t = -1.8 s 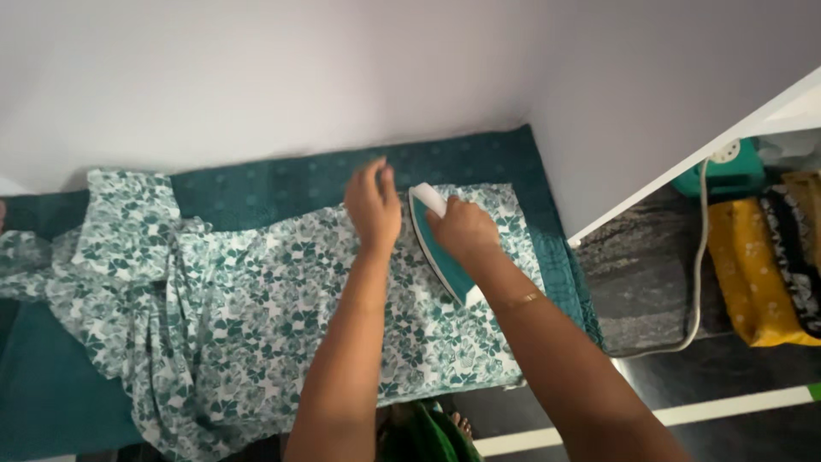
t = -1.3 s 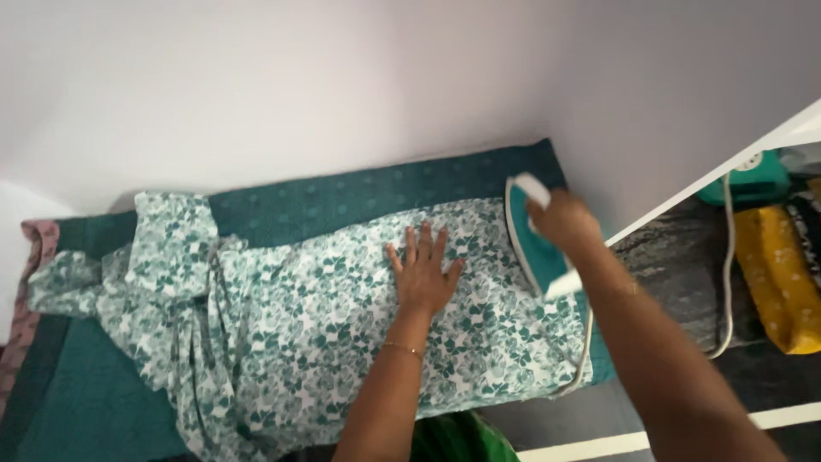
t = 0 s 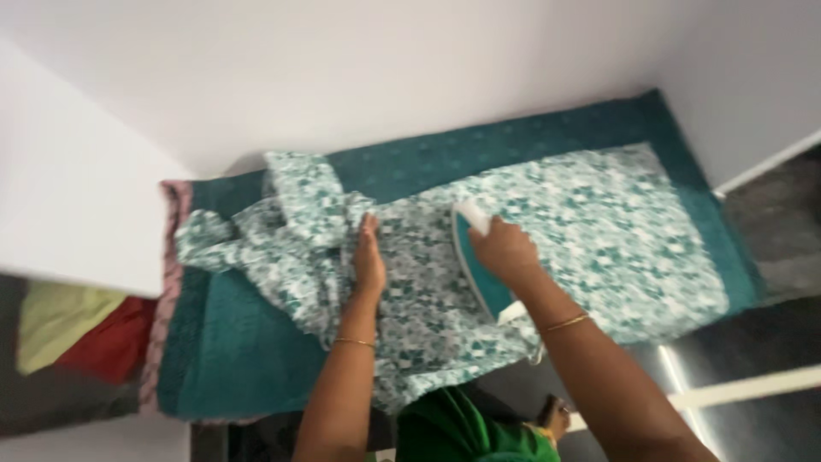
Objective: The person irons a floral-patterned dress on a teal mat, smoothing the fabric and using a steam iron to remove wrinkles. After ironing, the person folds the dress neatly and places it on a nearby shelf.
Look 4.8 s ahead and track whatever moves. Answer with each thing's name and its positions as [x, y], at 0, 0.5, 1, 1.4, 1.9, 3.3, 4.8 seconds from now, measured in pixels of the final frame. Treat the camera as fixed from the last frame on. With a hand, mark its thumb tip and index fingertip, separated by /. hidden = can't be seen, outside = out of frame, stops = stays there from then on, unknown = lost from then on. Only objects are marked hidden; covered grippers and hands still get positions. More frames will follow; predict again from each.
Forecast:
teal and white steam iron: [485, 264] [759, 296] outside outside outside stops
green and white floral dress: [443, 276] [443, 276] [443, 276] [443, 276] [443, 276] [486, 271] [499, 250]
left hand: [367, 233]/[369, 215] [603, 265]/[579, 239] [695, 291]/[673, 251] [641, 298]/[628, 260] [450, 297]/[424, 269] [356, 209]/[341, 210] [394, 188]/[363, 183]
right hand: [472, 233]/[493, 232] [694, 261]/[713, 269] [814, 228]/[819, 233] [785, 235]/outside [483, 210]/[487, 188] [439, 202]/[439, 187] [567, 164]/[571, 162]

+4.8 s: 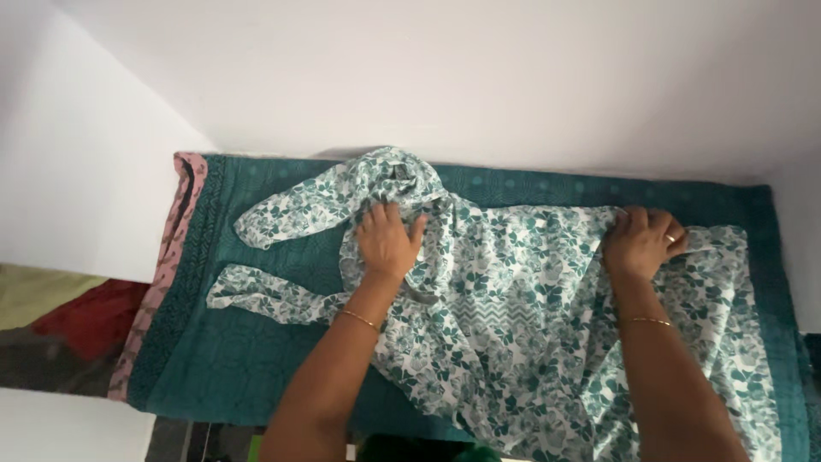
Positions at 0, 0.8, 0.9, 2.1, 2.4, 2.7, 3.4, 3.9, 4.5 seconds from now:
green and white floral dress: [526, 302] [517, 293] [520, 290] [532, 288] [533, 290] [537, 279] [537, 279] [532, 287] [541, 295]
left hand: [425, 217]/[392, 204] [387, 246]/[372, 241] [376, 241]/[366, 248] [525, 430]/[539, 410] [519, 420]/[530, 410] [457, 385]/[441, 363] [331, 329]/[322, 297] [348, 421]/[335, 426] [371, 342]/[355, 331]
right hand: [621, 219]/[625, 217] [540, 240]/[578, 211] [539, 247]/[573, 218] [617, 423]/[603, 389] [751, 438]/[735, 411] [577, 362]/[598, 325] [516, 324]/[540, 288] [519, 324]/[543, 291] [435, 339]/[452, 306]

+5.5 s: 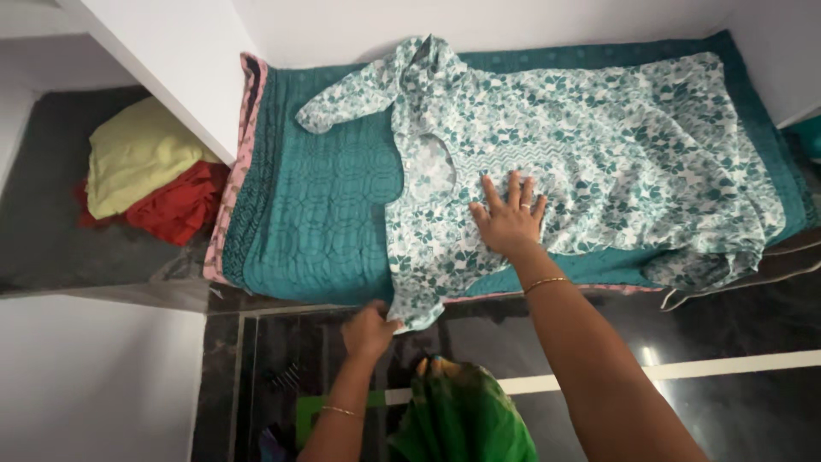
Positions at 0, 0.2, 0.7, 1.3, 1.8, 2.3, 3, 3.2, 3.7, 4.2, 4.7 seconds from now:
teal and white steam iron: [808, 136] [808, 136] [808, 136] [808, 136] [808, 136] outside [536, 217] [482, 235] [603, 216] [466, 235] [581, 211]
green and white floral dress: [558, 160] [563, 165] [559, 184] [550, 190] [564, 170] stops
left hand: [402, 324]/[377, 307] [446, 264]/[433, 235] [427, 219]/[409, 223] [369, 217]/[342, 218] [753, 233]/[726, 191] [605, 223]/[569, 202] [475, 190]/[440, 165] [433, 186]/[404, 170] [420, 223]/[377, 218] [385, 236]/[374, 236] [494, 219]/[494, 193]
right hand: [473, 206]/[486, 178] [472, 211]/[485, 182] [639, 207]/[652, 183] [569, 194]/[582, 162] outside outside [537, 194]/[548, 190] [483, 204]/[504, 191] [603, 205]/[617, 189] [451, 238]/[458, 214] [591, 180]/[624, 186]

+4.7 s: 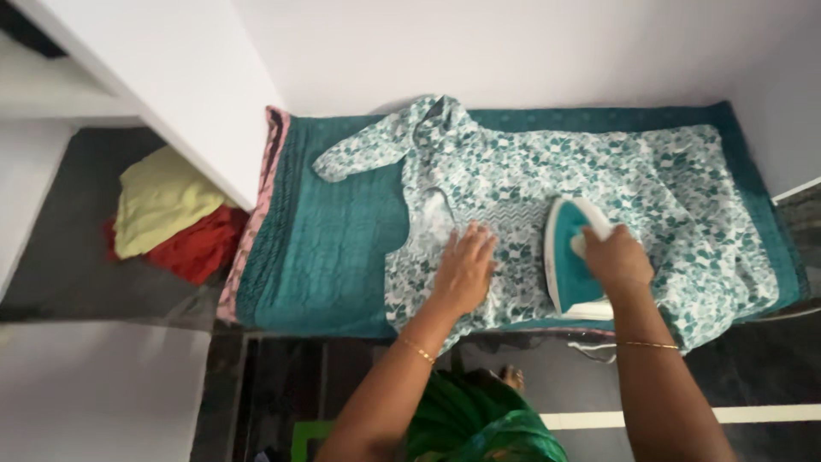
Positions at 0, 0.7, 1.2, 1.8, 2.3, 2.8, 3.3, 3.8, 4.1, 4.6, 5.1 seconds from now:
teal and white steam iron: [576, 258] [497, 197] [492, 191] [488, 185] [450, 158] [462, 166] [531, 207] [509, 190] [504, 184] [560, 226] [651, 260]
green and white floral dress: [552, 205] [552, 205] [552, 205] [538, 230] [545, 228] [545, 228] [545, 228] [546, 235] [541, 240] [536, 248] [536, 240]
left hand: [491, 264]/[491, 240] [417, 186]/[398, 174] [390, 182]/[386, 158] [400, 128]/[398, 122] [410, 171]/[391, 164] [399, 171]/[394, 170] [442, 157]/[447, 143] [442, 99]/[436, 102] [430, 112]/[423, 104] [513, 141]/[511, 139] [592, 157]/[558, 155]
right hand: [584, 231]/[615, 238] [487, 177]/[498, 158] [485, 168]/[494, 160] [487, 178]/[494, 172] [444, 150]/[456, 140] [456, 162]/[465, 152] [535, 190]/[554, 187] [507, 175]/[523, 169] [502, 172]/[518, 168] [563, 215]/[585, 209] [656, 254]/[681, 256]

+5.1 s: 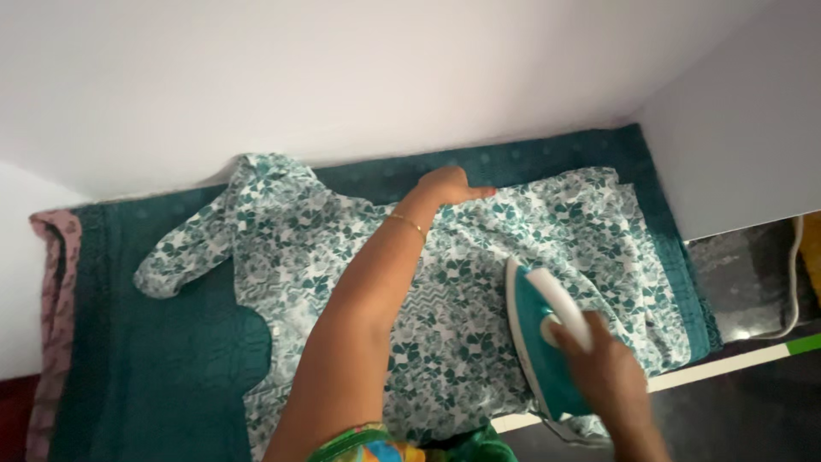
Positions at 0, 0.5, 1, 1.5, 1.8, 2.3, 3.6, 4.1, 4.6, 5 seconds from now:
teal and white steam iron: [549, 339] [577, 289] [374, 260] [522, 286] [588, 305] [796, 286] [701, 216] stops
green and white floral dress: [443, 302] [445, 300] [445, 300] [445, 300] [445, 300] [445, 300] [445, 300] [421, 277] [407, 265] [406, 272]
left hand: [486, 200]/[452, 199] [394, 242]/[367, 223] [357, 272]/[320, 248] [362, 274]/[326, 252] [469, 282]/[448, 248] [629, 324]/[615, 279] [349, 339]/[304, 336] [237, 337]/[222, 340] [205, 285]/[183, 266] [304, 354]/[289, 334]
right hand: [556, 324]/[583, 315] [583, 279]/[613, 275] [367, 245]/[387, 227] [518, 264]/[540, 248] [599, 293]/[616, 288] [789, 297]/[810, 304] [541, 263]/[554, 252] [321, 374]/[310, 315] [371, 292]/[372, 252] [421, 321]/[399, 297]

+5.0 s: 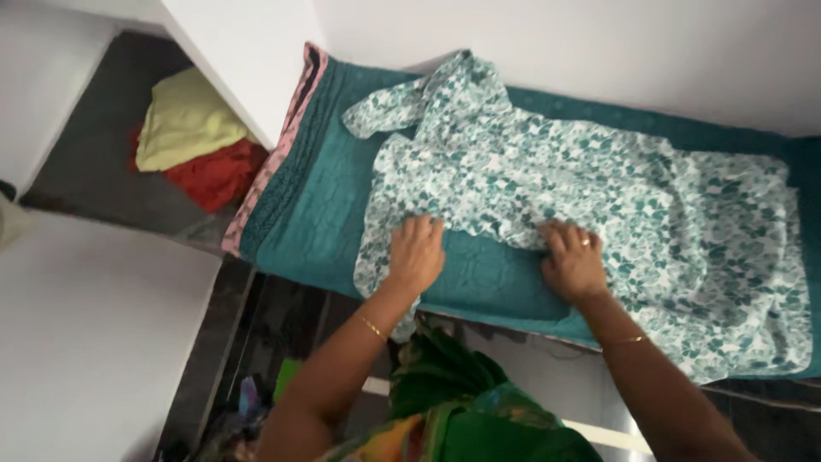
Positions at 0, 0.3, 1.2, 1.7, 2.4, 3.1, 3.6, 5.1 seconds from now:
green and white floral dress: [571, 205] [568, 225] [558, 213] [603, 192] [583, 212] [578, 204] [578, 207] [583, 216]
left hand: [442, 244]/[439, 221] [400, 212]/[371, 194] [349, 211]/[344, 215] [363, 208]/[359, 197] [435, 164]/[409, 135] [412, 51]/[415, 52] [430, 173]/[425, 175] [396, 9]/[386, 2]
right hand: [551, 262]/[543, 231] [575, 307]/[572, 282] [730, 313]/[744, 293] outside [743, 222]/[741, 218] [673, 176]/[698, 118] [626, 136]/[631, 110] [617, 205]/[622, 190]

